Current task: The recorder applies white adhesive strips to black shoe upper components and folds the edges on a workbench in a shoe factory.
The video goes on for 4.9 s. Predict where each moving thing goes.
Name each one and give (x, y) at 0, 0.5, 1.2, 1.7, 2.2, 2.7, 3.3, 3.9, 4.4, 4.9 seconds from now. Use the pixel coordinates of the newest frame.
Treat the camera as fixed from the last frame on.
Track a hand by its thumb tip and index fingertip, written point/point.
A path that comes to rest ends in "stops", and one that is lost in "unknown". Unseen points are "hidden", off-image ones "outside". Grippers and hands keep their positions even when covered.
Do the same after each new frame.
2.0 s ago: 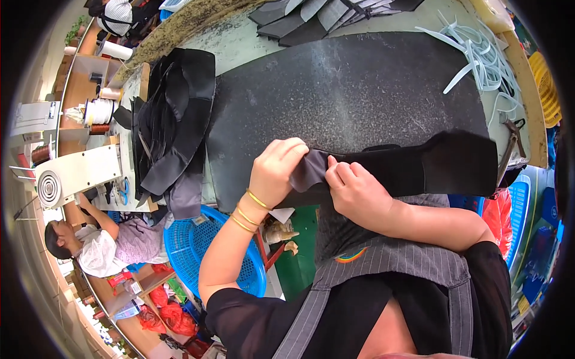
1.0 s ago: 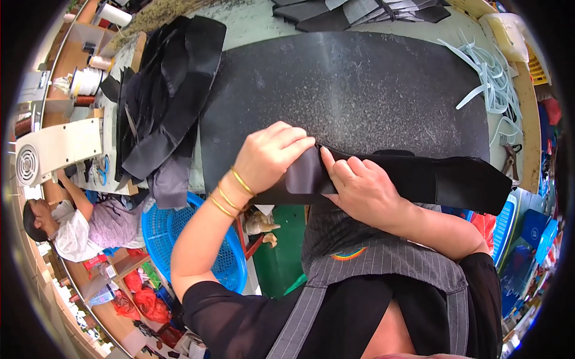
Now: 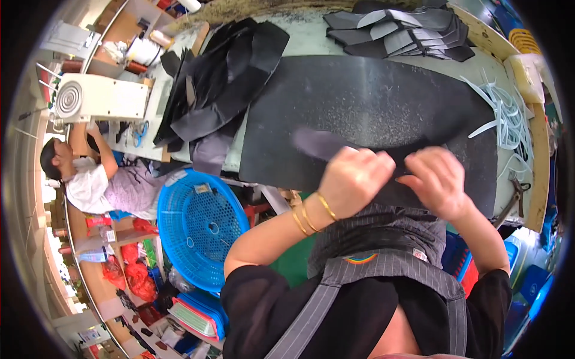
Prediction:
black shoe upper piece: (386, 158) (223, 88) stops
black shoe upper piece: hidden hidden (407, 38) (422, 69) (445, 147) (485, 167) (485, 167) (405, 165) (398, 162) (398, 164)
white adhesive strip: hidden hidden (515, 142) (531, 116) (491, 132) (496, 180) (457, 165) (419, 200) (405, 207) (405, 181)
white adhesive strip: hidden hidden hidden hidden (481, 101) (512, 92) hidden hidden hidden hidden
left hand: (372, 174)/(381, 161) (278, 68)/(271, 73) (376, 70)/(395, 47) (383, 93)/(394, 83) (436, 184)/(438, 147) (506, 80)/(503, 66) (466, 203)/(462, 202) (353, 207)/(363, 188) (347, 214)/(357, 192) (383, 220)/(374, 184)
right hand: (409, 183)/(413, 163) (493, 133)/(492, 126) (529, 133)/(524, 128) (538, 123)/(534, 115) (519, 136)/(499, 98) (510, 171)/(500, 168) (481, 174)/(437, 164) (377, 185)/(379, 180) (366, 183)/(370, 180) (411, 180)/(411, 174)

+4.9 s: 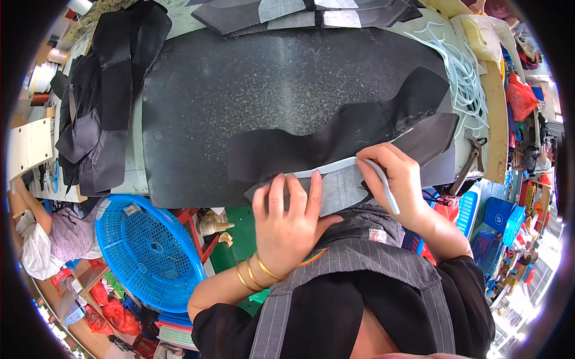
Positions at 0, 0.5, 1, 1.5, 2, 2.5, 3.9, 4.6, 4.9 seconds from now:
black shoe upper piece: (346, 157) (358, 146) (357, 149) (359, 152) (378, 149) (375, 168) (379, 175) (378, 173) (374, 174)
white adhesive strip: (350, 162) (340, 161) (337, 165) (327, 162) (354, 151) hidden hidden hidden hidden
left hand: (334, 215)/(315, 177) (345, 211)/(356, 172) (380, 214)/(386, 165) (381, 197)/(387, 154) (353, 139)/(373, 108) (333, 173)/(337, 159) (373, 193)/(384, 169) (398, 145)/(387, 145) (403, 146)/(392, 136)
right hand: (361, 164)/(360, 158) (391, 163)/(390, 156) (401, 155)/(408, 148) (402, 143)/(412, 138) (366, 153)/(370, 113) (381, 181)/(374, 150) (434, 148)/(444, 125) (403, 177)/(414, 161) (395, 180)/(403, 154)

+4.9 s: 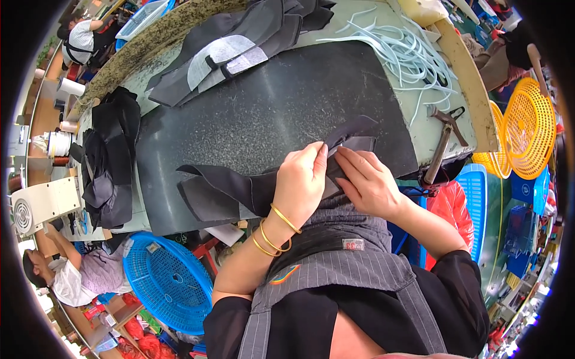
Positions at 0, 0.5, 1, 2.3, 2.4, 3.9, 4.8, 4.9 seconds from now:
black shoe upper piece: (279, 184) (294, 184) (292, 190) (299, 181) (301, 184) (298, 185) hidden hidden
left hand: (326, 149)/(319, 142) (333, 185)/(336, 158) (348, 183)/(355, 155) (236, 209)/(226, 199) (224, 204)/(208, 192) (225, 225)/(221, 204) (149, 150)/(132, 140) (187, 115)/(170, 92)
right hand: (339, 183)/(337, 156) (354, 129)/(361, 125) (357, 143)/(356, 125) (264, 214)/(254, 202) (265, 216)/(254, 203) (262, 215)/(244, 196) (377, 67)/(379, 65) (372, 56)/(374, 51)

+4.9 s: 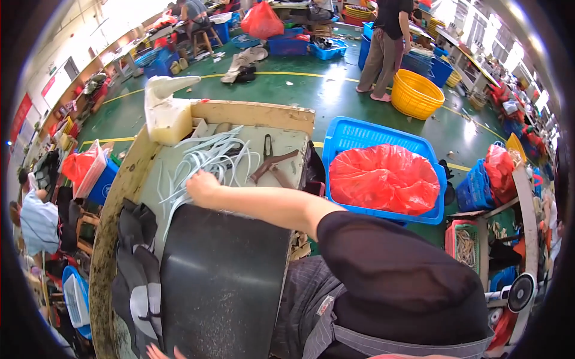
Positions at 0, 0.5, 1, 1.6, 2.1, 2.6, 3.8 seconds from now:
black shoe upper piece: hidden (154, 296) (179, 302) (235, 324) (249, 317) (246, 322) (247, 325)
stack of black shoe uppers with white patches: (142, 296) (148, 293) (170, 301) (179, 308) stops
white adhesive strip: hidden (186, 186) (184, 184) (262, 206) (270, 323) (271, 339) (251, 323)
left hand: (173, 348)/(150, 345) (163, 334)/(139, 325) (185, 327)/(171, 315) (250, 347)/(247, 341) (273, 354)/(255, 348) (282, 354)/(262, 358) (296, 321)/(254, 317)
right hand: (199, 193)/(196, 188) (193, 184)/(199, 178) (171, 184)/(191, 187) (241, 235)/(233, 234) (250, 337)/(244, 337) (255, 353)/(251, 352) (252, 296)/(247, 294)

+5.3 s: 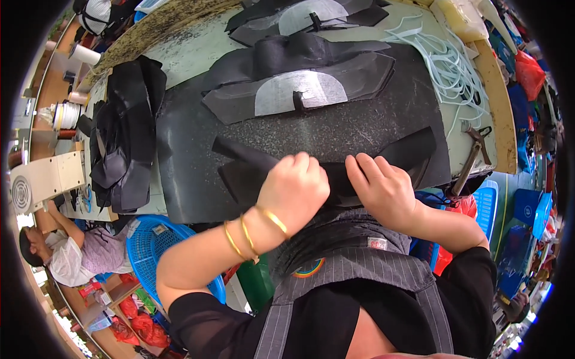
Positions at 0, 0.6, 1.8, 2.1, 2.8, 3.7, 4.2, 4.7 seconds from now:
black shoe upper piece: (331, 178) (329, 186) (328, 191) (325, 191) (331, 194) (341, 189) (336, 196) (331, 192)
left hand: (307, 183)/(307, 174) (307, 199)/(315, 184) (376, 191)/(381, 173) (380, 166)/(369, 164) (380, 189)/(388, 168) (381, 195)/(393, 172) (383, 196)/(393, 170) (349, 219)/(357, 202)
right hand: (357, 186)/(351, 170) (354, 209)/(341, 192) (407, 169)/(399, 148) (396, 164)/(405, 151) (399, 177)/(395, 168) (398, 152)/(406, 142) (399, 151)/(408, 141) (381, 225)/(372, 185)

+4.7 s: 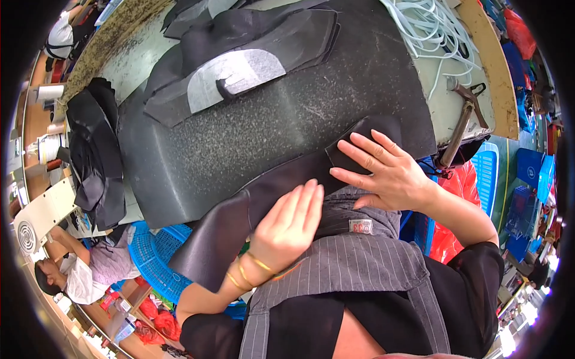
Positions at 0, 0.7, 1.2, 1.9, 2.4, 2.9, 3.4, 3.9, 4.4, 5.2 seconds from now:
black shoe upper piece: (287, 180) (281, 174) (294, 176) (302, 177) (291, 181) (296, 170) (290, 173) (283, 175) (284, 173) (298, 170)
left hand: (312, 207)/(319, 188) (208, 194)/(196, 183) (221, 189)/(211, 180) (208, 184)/(212, 168) (202, 185)/(204, 171) (273, 223)/(261, 186) (285, 208)/(289, 193) (283, 207)/(290, 192) (291, 199)/(293, 192) (306, 198)/(305, 188)
right hand: (352, 211)/(335, 165) (270, 190)/(262, 173) (269, 203)/(261, 192) (255, 199)/(226, 173) (248, 211)/(216, 172) (302, 204)/(282, 186) (317, 202)/(310, 185) (313, 198)/(312, 192) (322, 198)/(321, 192) (344, 201)/(328, 184)

